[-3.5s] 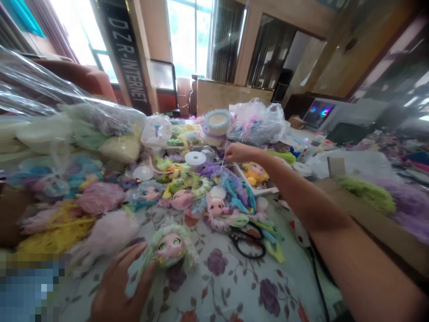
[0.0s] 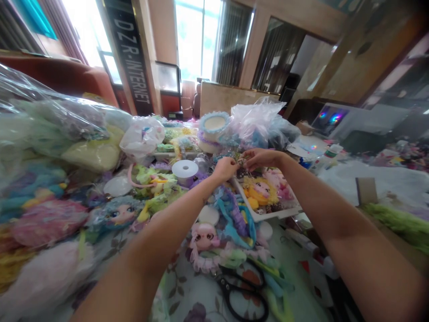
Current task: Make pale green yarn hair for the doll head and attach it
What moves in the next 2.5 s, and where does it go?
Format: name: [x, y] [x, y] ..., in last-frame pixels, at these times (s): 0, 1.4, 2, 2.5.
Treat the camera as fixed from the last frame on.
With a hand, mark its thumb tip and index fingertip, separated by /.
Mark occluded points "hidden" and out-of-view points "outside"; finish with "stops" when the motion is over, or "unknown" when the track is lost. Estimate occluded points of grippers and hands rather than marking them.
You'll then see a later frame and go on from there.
thin clear beaded string: [239, 164] [142, 267] outside [132, 298]
left hand: [241, 166]/[236, 166] outside outside/[113, 312] [80, 316]/[92, 297]
right hand: [244, 168]/[241, 160] [213, 230]/[211, 221] outside [172, 312]/[179, 298]

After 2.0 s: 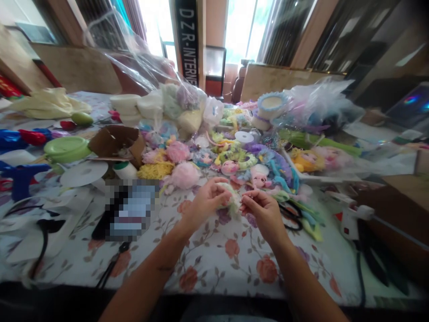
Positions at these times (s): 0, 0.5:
thin clear beaded string: [236, 192] [232, 182]
left hand: [231, 193]/[228, 182] [213, 181]/[211, 180]
right hand: [242, 197]/[243, 198] [255, 189]/[254, 189]

